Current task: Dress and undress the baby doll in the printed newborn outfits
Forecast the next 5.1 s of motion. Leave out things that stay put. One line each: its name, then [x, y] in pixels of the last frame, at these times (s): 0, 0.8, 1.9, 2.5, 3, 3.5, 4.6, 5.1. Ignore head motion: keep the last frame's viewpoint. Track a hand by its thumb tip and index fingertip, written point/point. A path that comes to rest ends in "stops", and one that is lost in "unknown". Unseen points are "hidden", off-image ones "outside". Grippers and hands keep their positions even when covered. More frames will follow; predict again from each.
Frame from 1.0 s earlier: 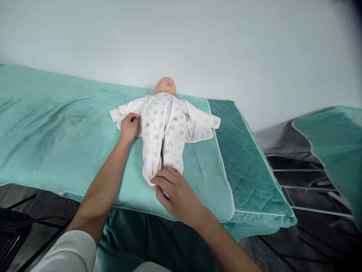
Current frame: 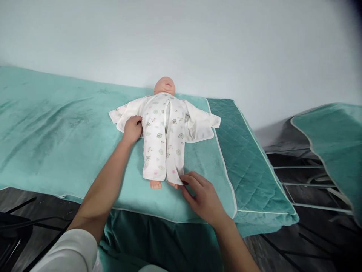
white printed baby pants: [164, 140] [164, 140] [165, 141] [169, 137] [171, 138] [170, 142] [168, 149] [168, 149]
white printed button-up baby shirt: [191, 119] [191, 119] [191, 119] [191, 119] [191, 119] [191, 119] [164, 114] [167, 113]
left hand: [139, 125]/[144, 125] [137, 122]/[141, 117] [145, 130]/[146, 135] [154, 141]/[159, 135] [151, 138]/[150, 139] [138, 148]/[145, 151] [125, 127]/[118, 125] [147, 113]/[144, 113]
right hand: [184, 187]/[181, 184] [156, 181]/[151, 182] [189, 162]/[185, 162] [174, 140]/[171, 133] [173, 144]/[171, 141] [176, 148]/[175, 149] [170, 132]/[174, 132] [169, 138]/[173, 129]

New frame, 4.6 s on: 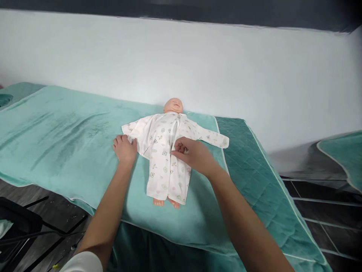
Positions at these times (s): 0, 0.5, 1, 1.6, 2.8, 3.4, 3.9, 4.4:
white printed button-up baby shirt: [170, 131] [172, 132] [174, 134] [172, 139] stops
left hand: [135, 140]/[129, 137] [154, 130]/[152, 130] [160, 133]/[163, 132] [172, 111]/[174, 111] [177, 111]/[174, 111] [171, 115]/[175, 112] [171, 115]/[174, 117] [173, 123]/[172, 123]
right hand: [174, 149]/[179, 149] [174, 154]/[178, 146] [179, 155]/[178, 158] [180, 116]/[180, 120] [176, 115]/[176, 112] [176, 116]/[177, 113] [178, 119]/[177, 117] [179, 124]/[179, 127]

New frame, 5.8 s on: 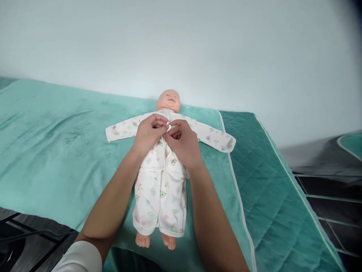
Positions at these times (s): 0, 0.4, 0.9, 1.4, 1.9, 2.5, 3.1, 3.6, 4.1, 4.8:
left hand: [169, 127]/[168, 123] [170, 126]/[166, 122] [169, 127]/[162, 123] [166, 128]/[164, 127] [164, 144]/[163, 143] [170, 145]/[165, 145] [170, 142]/[167, 143] [170, 144]/[166, 144] [163, 146]/[166, 144] [166, 142]/[167, 142]
right hand: [166, 135]/[169, 126] [166, 134]/[169, 126] [165, 134]/[168, 125] [166, 137]/[171, 129] [168, 144]/[175, 152] [169, 137]/[173, 152] [174, 132]/[172, 144] [174, 132]/[172, 142] [173, 133]/[171, 142] [169, 141]/[171, 142]

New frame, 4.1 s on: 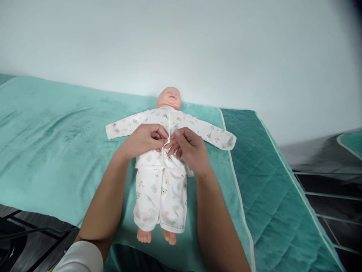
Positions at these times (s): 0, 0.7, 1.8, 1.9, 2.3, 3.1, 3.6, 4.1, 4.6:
left hand: [164, 143]/[167, 141] [167, 140]/[167, 140] [166, 144]/[169, 136] [166, 146]/[169, 138] [169, 136]/[167, 135] [166, 139]/[165, 139] [140, 124]/[144, 117] [111, 133]/[111, 120] [123, 162]/[128, 148]
right hand: [174, 130]/[172, 140] [170, 138]/[172, 139] [168, 138]/[172, 138] [169, 137]/[172, 138] [173, 134]/[176, 135] [173, 137]/[169, 137] [173, 133]/[172, 121] [214, 151]/[223, 141] [187, 194]/[189, 173]

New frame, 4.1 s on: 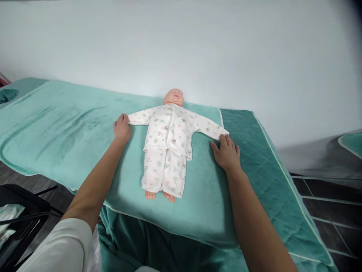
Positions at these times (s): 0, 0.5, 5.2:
left hand: [125, 124]/[125, 114] [134, 146]/[139, 135] [146, 139]/[149, 133]
right hand: [212, 142]/[220, 135] [186, 170]/[188, 155] [236, 161]/[243, 153]

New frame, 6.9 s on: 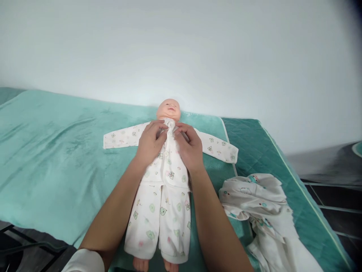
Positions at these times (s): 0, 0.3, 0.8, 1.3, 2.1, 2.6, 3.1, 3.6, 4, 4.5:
left hand: [165, 132]/[170, 129] [166, 141]/[171, 134] [165, 140]/[171, 133] [166, 139]/[172, 135] [166, 142]/[169, 133] [169, 155]/[169, 157] [168, 156]/[167, 159] [169, 155]/[168, 158] [171, 157]/[170, 153] [170, 154]/[165, 153]
right hand: [177, 132]/[176, 134] [177, 141]/[172, 139] [175, 142]/[168, 137] [171, 144]/[164, 138] [168, 146]/[166, 140] [172, 147]/[173, 153] [169, 152]/[170, 155] [169, 151]/[170, 154] [172, 149]/[170, 155] [168, 152]/[173, 154]

